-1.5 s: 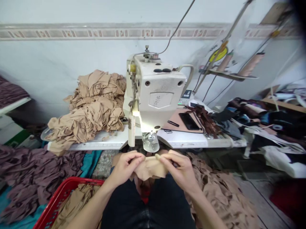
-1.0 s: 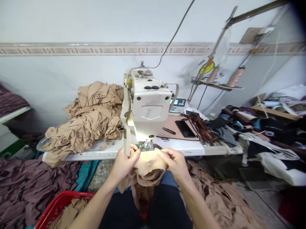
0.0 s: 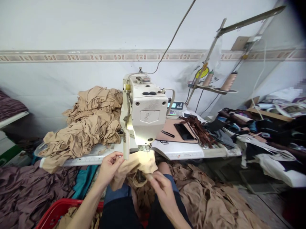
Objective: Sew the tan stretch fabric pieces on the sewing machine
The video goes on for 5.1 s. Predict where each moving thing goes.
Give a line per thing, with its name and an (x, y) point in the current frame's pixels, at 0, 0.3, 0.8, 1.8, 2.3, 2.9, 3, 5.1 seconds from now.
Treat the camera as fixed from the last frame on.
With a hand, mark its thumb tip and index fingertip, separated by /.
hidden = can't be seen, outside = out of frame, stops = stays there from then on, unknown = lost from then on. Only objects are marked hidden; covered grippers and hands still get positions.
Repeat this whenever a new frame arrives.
tan stretch fabric piece: (140, 167) (140, 173) outside (150, 177) (153, 176) (151, 179) (149, 178) hidden
left hand: (125, 158)/(125, 158) (133, 168)/(133, 174) (155, 215)/(153, 214) (140, 165)/(142, 172) (143, 162)/(141, 161) (140, 165)/(142, 169) (139, 164)/(140, 169) (104, 149)/(105, 151)
right hand: (150, 176)/(148, 182) (145, 174)/(144, 177) (153, 216)/(165, 222) (158, 161)/(158, 169) (159, 159)/(162, 169) (159, 162)/(160, 171) (158, 162)/(160, 170) unknown

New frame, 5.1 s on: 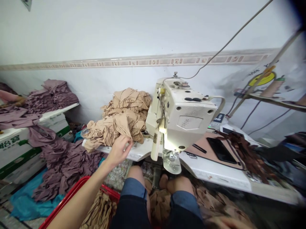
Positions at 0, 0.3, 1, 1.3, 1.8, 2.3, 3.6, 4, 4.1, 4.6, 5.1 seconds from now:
tan stretch fabric piece: (123, 127) (159, 188) outside (174, 215) (175, 197) (172, 184) (165, 170) (169, 208) (168, 224) (177, 212) (175, 195)
left hand: (131, 143)/(132, 145) (158, 182)/(160, 180) (171, 210)/(167, 220) (165, 196)/(167, 188) (162, 180)/(165, 189) (167, 161)/(161, 163) (157, 159)/(152, 165) (157, 183)/(156, 183) (168, 206)/(167, 207) (166, 191)/(168, 186) (163, 173)/(165, 181)

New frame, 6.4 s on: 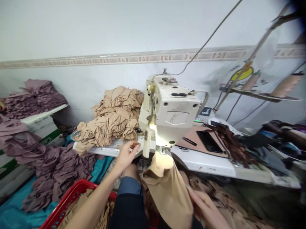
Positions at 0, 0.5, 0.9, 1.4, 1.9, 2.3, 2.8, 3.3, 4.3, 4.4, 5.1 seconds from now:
tan stretch fabric piece: hidden (106, 128) (120, 142) (158, 188) (172, 219) (167, 210) (161, 199) (166, 181) (165, 172) (161, 172) (160, 193)
left hand: (138, 145)/(139, 145) (110, 133)/(110, 134) (123, 145)/(122, 147) (156, 177)/(157, 173) (161, 207)/(159, 212) (165, 198)/(159, 207) (155, 183)/(159, 185) (158, 163)/(157, 170) (157, 151)/(152, 153) (151, 157)/(149, 161) (153, 177)/(148, 182)
right hand: (189, 187)/(188, 197) (189, 194)/(193, 207) unknown

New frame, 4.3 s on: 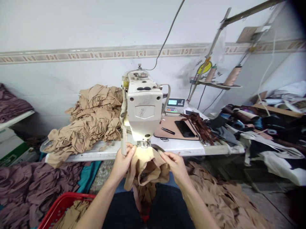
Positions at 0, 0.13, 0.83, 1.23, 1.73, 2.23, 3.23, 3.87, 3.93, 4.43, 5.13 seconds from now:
tan stretch fabric piece: (146, 166) (143, 166) (143, 187) (152, 222) (150, 193) (148, 189) (149, 175) (150, 166) (151, 166) (152, 178) hidden
left hand: (137, 148)/(134, 151) (133, 155)/(131, 159) (136, 174)/(132, 180) (152, 203)/(146, 209) (142, 178)/(146, 177) (140, 174)/(143, 176) (137, 161)/(139, 169) (141, 147)/(136, 146) (142, 146)/(136, 145) (125, 154)/(126, 155) (101, 139)/(107, 132)
right hand: (160, 153)/(160, 158) (162, 161)/(161, 164) (147, 179)/(151, 189) (149, 205)/(158, 212) (156, 176)/(158, 186) (157, 172)/(157, 180) (159, 157)/(159, 163) (160, 147)/(159, 151) (160, 147)/(159, 151) (171, 175)/(171, 186) unknown

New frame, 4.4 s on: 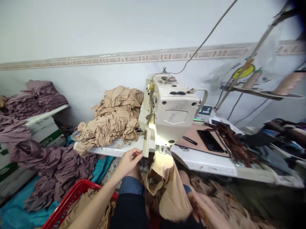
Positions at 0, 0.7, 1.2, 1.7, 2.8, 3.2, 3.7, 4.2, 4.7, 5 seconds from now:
tan stretch fabric piece: hidden hidden hidden hidden (136, 177) (137, 186) (145, 193) (160, 212) (167, 214) (164, 204)
bunch of tan fabric pieces: (107, 128) (107, 128) (110, 120) (109, 130) stops
left hand: (142, 154)/(143, 156) (120, 135)/(125, 130) (113, 105)/(114, 102) (107, 147)/(109, 147) (127, 159)/(126, 163) (130, 169)/(131, 175) (125, 164)/(124, 168) (148, 186)/(149, 178) (163, 205)/(161, 211) (160, 190)/(162, 183)

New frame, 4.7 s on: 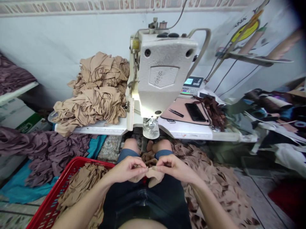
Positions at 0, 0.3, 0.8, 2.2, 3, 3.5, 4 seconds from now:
tan stretch fabric piece: (151, 176) (149, 169) (149, 151) (140, 143) (154, 169) (151, 174) (152, 181)
left hand: (148, 170)/(146, 174) (145, 159)/(148, 153) (140, 140)/(144, 144) (132, 133)/(132, 137) (140, 154)/(140, 155) (148, 164)/(146, 165) (155, 177)/(149, 174)
right hand: (155, 167)/(158, 172) (156, 159)/(159, 164) (158, 139)/(159, 145) (165, 143)/(163, 151) (148, 171)/(157, 173) (155, 162)/(157, 168) (154, 170)/(156, 178)

